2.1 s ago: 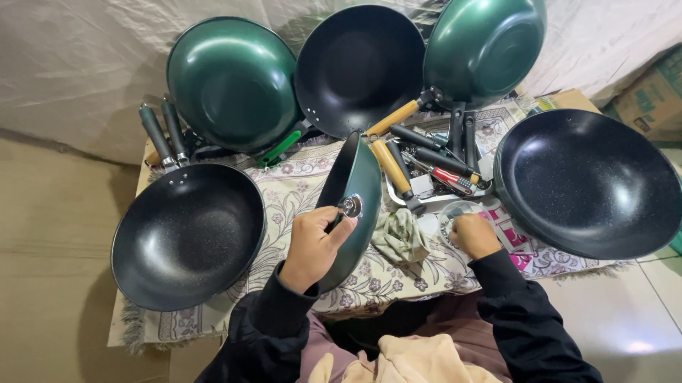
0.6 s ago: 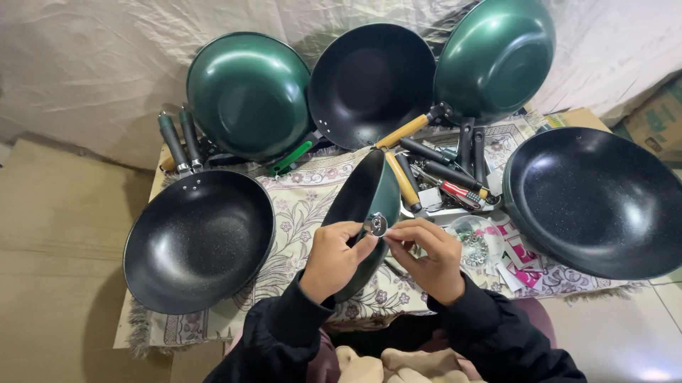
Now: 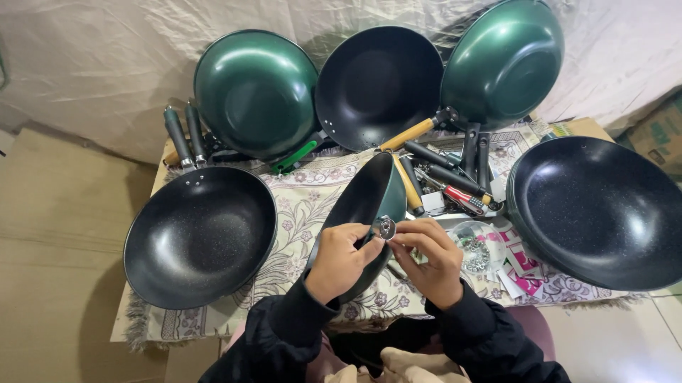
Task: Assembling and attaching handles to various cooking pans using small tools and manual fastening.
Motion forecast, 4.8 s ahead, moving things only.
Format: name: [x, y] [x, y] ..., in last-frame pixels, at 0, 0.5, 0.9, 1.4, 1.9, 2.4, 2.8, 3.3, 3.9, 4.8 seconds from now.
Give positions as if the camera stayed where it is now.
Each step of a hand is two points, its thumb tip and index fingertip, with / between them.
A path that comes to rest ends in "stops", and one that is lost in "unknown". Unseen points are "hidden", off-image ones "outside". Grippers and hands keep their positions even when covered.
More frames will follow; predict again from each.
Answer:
green wok with black interior and metal handle socket: [360, 221] [361, 222] [359, 223] [360, 224] [361, 223] [363, 225] [368, 237] [356, 232] stops
left hand: [381, 236]/[379, 251] [383, 238]/[381, 251] [383, 238]/[383, 249] [385, 239]/[383, 251] [383, 238]/[383, 248] [381, 237]/[383, 240] [374, 209]/[373, 222] [365, 209]/[351, 232] [365, 206]/[355, 226] [368, 208]/[356, 228]
right hand: [391, 236]/[391, 235] [394, 234]/[392, 238] [394, 235]/[392, 233] [393, 239]/[398, 238] [392, 235]/[396, 236] [401, 232]/[393, 234] [387, 211]/[383, 209] [374, 208]/[375, 205] [371, 207]/[368, 203] [375, 206]/[373, 200]

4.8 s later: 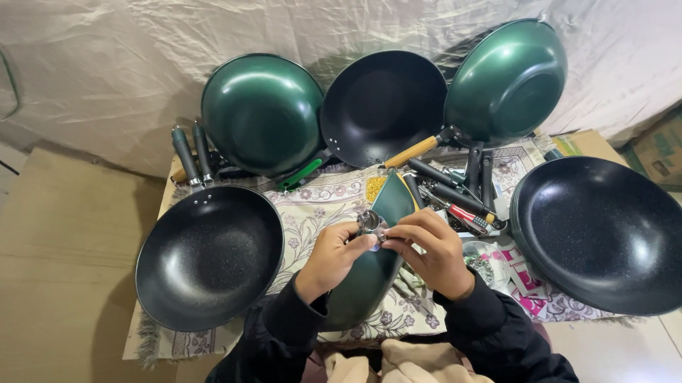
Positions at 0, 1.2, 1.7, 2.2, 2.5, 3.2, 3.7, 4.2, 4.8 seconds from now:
right hand: [384, 234]/[383, 229] [391, 235]/[385, 229] [390, 234]/[384, 230] [389, 237]/[387, 232] [393, 237]/[387, 232] [390, 238]/[392, 234] [395, 237]/[389, 234] [393, 239]/[392, 236] [395, 240]/[393, 239]

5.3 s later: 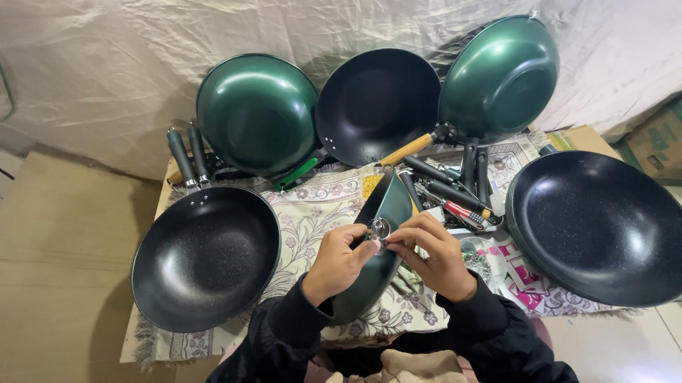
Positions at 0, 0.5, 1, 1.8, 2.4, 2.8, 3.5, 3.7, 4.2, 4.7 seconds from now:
left hand: [378, 240]/[368, 259] [381, 241]/[372, 262] [381, 240]/[372, 263] [380, 241]/[375, 261] [384, 263]/[377, 259] [385, 263]/[380, 252] [383, 265]/[388, 245] [385, 265]/[388, 243] stops

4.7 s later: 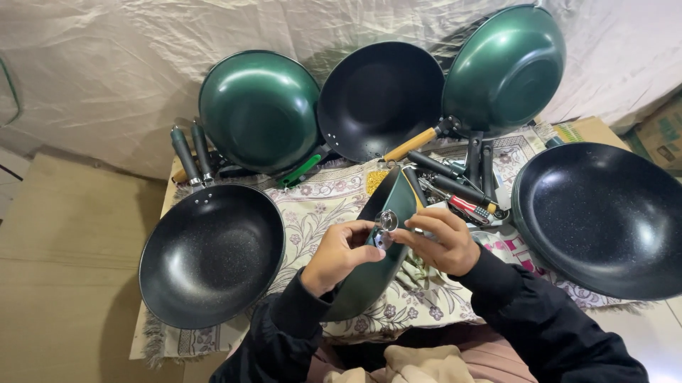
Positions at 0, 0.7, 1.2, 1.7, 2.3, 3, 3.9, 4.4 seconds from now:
left hand: [386, 255]/[386, 234] [386, 255]/[387, 231] [386, 255]/[388, 232] [386, 256]/[389, 235] [385, 259]/[389, 241] [388, 277]/[391, 254] [427, 275]/[433, 265] [427, 286]/[428, 271]
right hand: [398, 232]/[398, 229] [395, 236]/[398, 226] [396, 238]/[396, 227] [395, 239]/[399, 232] [394, 241]/[401, 236] [400, 230]/[395, 219] [437, 227]/[426, 197] [438, 249]/[432, 218]

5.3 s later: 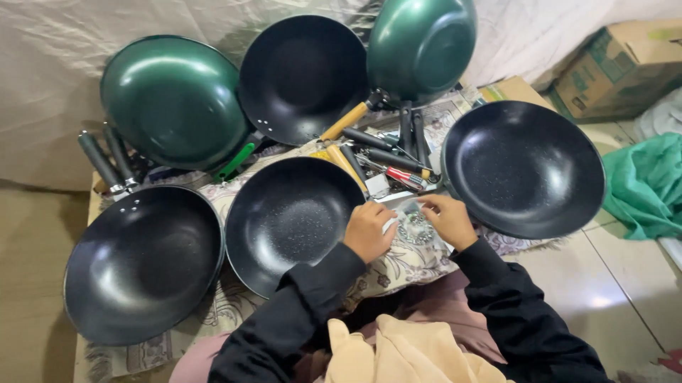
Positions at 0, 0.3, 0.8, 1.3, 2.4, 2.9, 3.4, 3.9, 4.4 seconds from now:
left hand: [397, 223]/[395, 217] [410, 214]/[411, 216] [414, 209]/[411, 215] [417, 206]/[414, 213] [402, 209]/[392, 200] [338, 220]/[335, 210] [344, 220]/[343, 220] [348, 225]/[348, 228] [357, 237]/[356, 235]
right hand: [423, 212]/[418, 200] [427, 215]/[424, 216] [425, 214]/[426, 220] [425, 216]/[425, 220] [398, 205]/[395, 200] [341, 224]/[340, 221] [344, 224]/[344, 224] [348, 229]/[348, 227] [368, 235]/[371, 244]

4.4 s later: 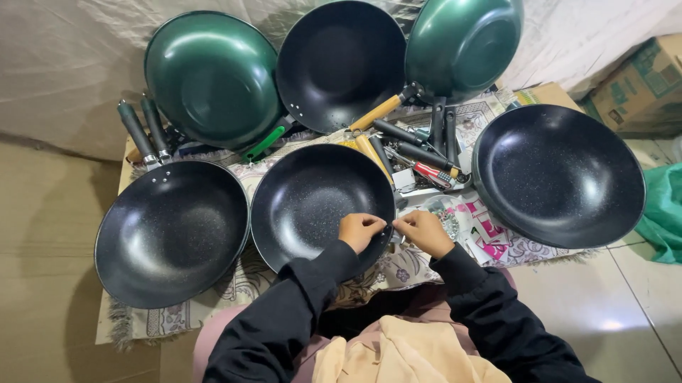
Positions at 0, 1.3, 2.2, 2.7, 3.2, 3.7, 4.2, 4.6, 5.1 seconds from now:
left hand: [384, 227]/[383, 225] [385, 226]/[384, 226] [388, 228]/[386, 227] [388, 211]/[388, 208] [445, 213]/[447, 216] [447, 207]/[444, 215] stops
right hand: [396, 225]/[398, 235] [396, 228]/[397, 236] [393, 226]/[399, 236] [436, 214]/[434, 206] [454, 219]/[455, 217] [459, 213]/[458, 216] stops

